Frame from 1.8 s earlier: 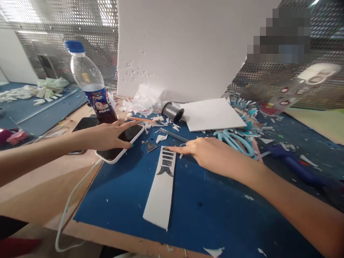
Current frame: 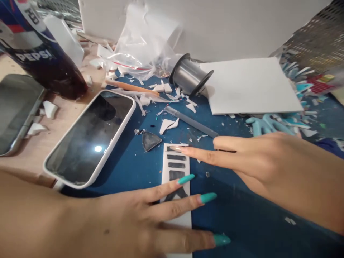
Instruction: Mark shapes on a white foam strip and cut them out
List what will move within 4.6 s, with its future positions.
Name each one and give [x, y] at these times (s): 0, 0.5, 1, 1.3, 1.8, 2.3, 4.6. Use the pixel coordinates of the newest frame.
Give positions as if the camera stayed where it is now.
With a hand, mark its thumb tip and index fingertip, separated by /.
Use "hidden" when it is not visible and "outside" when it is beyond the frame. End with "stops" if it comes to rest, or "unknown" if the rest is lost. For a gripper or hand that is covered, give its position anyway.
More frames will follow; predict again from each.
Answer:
white foam strip with black markings: [178, 201] [177, 196] [176, 197] [175, 196] [176, 197] [175, 198] [175, 212]
left hand: outside outside/[209, 248] [154, 257]/[209, 247] [163, 257]/[206, 249] [167, 255]/[205, 247] [165, 256]/[194, 253] outside
right hand: [234, 157]/[178, 146] [231, 158]/[186, 145] [228, 155]/[182, 146] [231, 154]/[183, 145] [229, 157]/[188, 149] unknown

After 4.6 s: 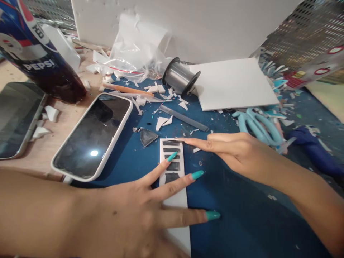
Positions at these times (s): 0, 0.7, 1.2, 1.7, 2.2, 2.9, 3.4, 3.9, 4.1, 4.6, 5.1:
white foam strip with black markings: [174, 199] [167, 195] [149, 184] [142, 184] [136, 187] [134, 199] [133, 199] [131, 199] stops
green-handled craft knife: hidden hidden hidden hidden [222, 157] [234, 174] [233, 174] [231, 175] [231, 175] [234, 178] [233, 187]
left hand: outside [164, 240]/[202, 202] [146, 216]/[195, 203] [165, 241]/[200, 237] [168, 249]/[202, 245] outside/[208, 237] [172, 254]/[203, 237] [164, 245]/[199, 221] [172, 240]/[196, 208] [166, 246]/[193, 225] [166, 248]/[192, 224]
right hand: [211, 144]/[180, 138] [210, 137]/[181, 126] [218, 145]/[198, 130] unknown

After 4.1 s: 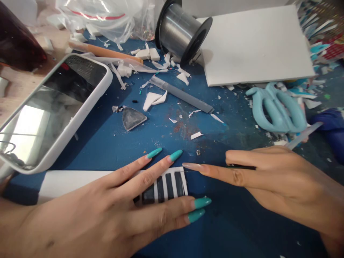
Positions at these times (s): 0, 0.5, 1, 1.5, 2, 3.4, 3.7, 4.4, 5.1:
white foam strip with black markings: [116, 188] [115, 189] [113, 189] [120, 190] [132, 199] [133, 184] stops
green-handled craft knife: [238, 168] [238, 170] [236, 181] hidden hidden hidden hidden hidden hidden
small foam piece with one black bar: hidden hidden [181, 182] [196, 160] [170, 132] [164, 134] [165, 136] [165, 136] [140, 122]
long thin white foam offcut: hidden hidden hidden [203, 161] [175, 134] [191, 125] [191, 120] [191, 103] [156, 134]
left hand: [158, 231]/[189, 200] [151, 240]/[183, 219] [149, 244]/[182, 218] outside/[204, 248] [157, 199]/[162, 156] [155, 192]/[182, 148] [155, 191]/[182, 146] [151, 187]/[183, 150] [161, 127]/[149, 113]
right hand: [238, 163]/[200, 164] [239, 164]/[195, 170] [246, 163]/[194, 165] [251, 146]/[206, 144] [221, 131]/[186, 120] [250, 118]/[200, 113] unknown

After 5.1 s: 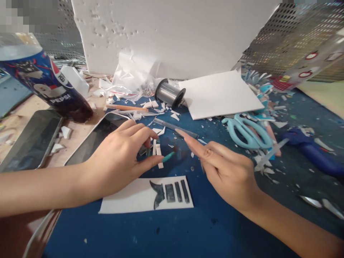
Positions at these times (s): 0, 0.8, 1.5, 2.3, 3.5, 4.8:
green-handled craft knife: hidden [210, 153] [212, 155] [215, 151] [202, 157] [183, 155]
small foam piece with one black bar: [149, 149] [154, 155] [166, 155] [162, 150] [159, 151] [164, 144]
long thin white foam offcut: [160, 156] [160, 155] hidden hidden hidden [165, 172]
left hand: [163, 152]/[155, 144] [157, 154]/[165, 143] [160, 159]/[181, 141] [149, 148]/[173, 141] [159, 157]/[162, 133] unknown
right hand: [206, 149]/[182, 136] [204, 144]/[185, 130] [203, 146]/[184, 132] [204, 141]/[191, 121] [194, 154]/[182, 127] [169, 148]/[180, 162]

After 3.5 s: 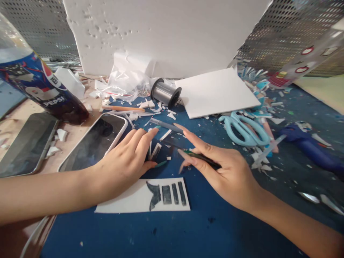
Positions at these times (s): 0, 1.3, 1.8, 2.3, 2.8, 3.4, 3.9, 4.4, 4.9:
green-handled craft knife: [196, 156] [178, 154] [170, 161] [168, 163] [177, 137] [185, 125] [173, 161] [168, 169] [192, 138]
small foam piece with one black bar: [155, 151] [158, 144] [158, 154] [158, 167] [169, 138] [175, 125] [167, 147] [162, 152] [158, 154]
right hand: [190, 153]/[175, 126] [164, 148]/[174, 161] [146, 159]/[172, 166] [139, 181]/[160, 165] [157, 143]/[171, 141] [167, 133]/[166, 118] [183, 146]/[167, 138] [179, 149]/[165, 139] [197, 140]/[199, 137]

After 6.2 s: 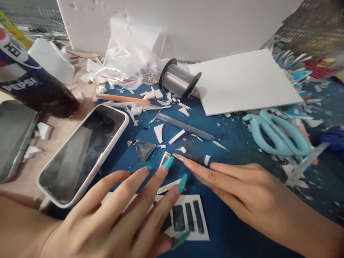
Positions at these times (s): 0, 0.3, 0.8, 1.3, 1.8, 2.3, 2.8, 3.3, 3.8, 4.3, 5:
green-handled craft knife: [207, 174] [206, 174] [207, 173] [207, 173] [208, 173] [206, 174] [209, 174] [212, 174] [215, 174] [215, 173] [205, 166]
left hand: [165, 231]/[173, 188] [161, 226]/[172, 191] [156, 216]/[171, 183] [163, 216]/[168, 184] [165, 211]/[168, 185] [168, 212]/[176, 190] [170, 206]/[182, 185] [172, 210]/[181, 188] [167, 211]/[181, 187] [167, 214]/[177, 189] [153, 219]/[189, 212]
right hand: [208, 174]/[178, 156] [211, 174]/[178, 158] [208, 173]/[177, 158] [210, 176]/[179, 161] [209, 172]/[180, 158] [215, 174]/[180, 160] [212, 177]/[177, 157] [220, 178]/[183, 160] [242, 177]/[191, 161] [224, 172]/[187, 159] [236, 168]/[219, 182]

